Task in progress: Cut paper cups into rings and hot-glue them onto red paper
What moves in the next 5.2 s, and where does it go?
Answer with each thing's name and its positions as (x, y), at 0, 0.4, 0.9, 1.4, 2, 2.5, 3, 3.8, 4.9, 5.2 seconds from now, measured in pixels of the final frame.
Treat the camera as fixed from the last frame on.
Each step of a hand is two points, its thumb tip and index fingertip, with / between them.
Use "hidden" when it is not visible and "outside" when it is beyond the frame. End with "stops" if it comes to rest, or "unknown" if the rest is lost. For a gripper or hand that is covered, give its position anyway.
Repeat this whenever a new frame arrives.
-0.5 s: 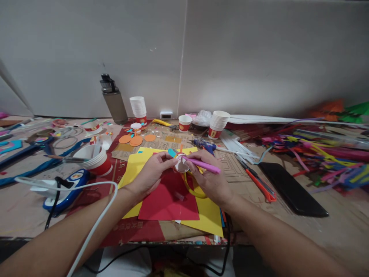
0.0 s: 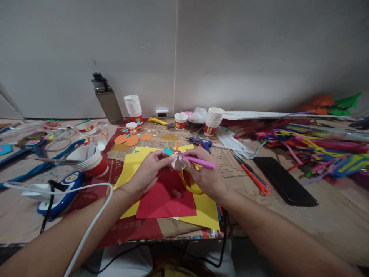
paper cup craft with colored strips: (178, 162) (178, 162) (178, 162) (176, 160) (173, 158) (173, 156) (173, 154) (175, 153) (178, 160) (178, 160)
left hand: (175, 158)/(172, 158) (175, 158)/(171, 159) (175, 158)/(172, 159) (173, 155)/(170, 156) (168, 149)/(170, 153) (168, 149)/(168, 153) (167, 149)/(169, 151) (172, 155)/(171, 151) (176, 157)/(179, 154) (177, 158)/(179, 155)

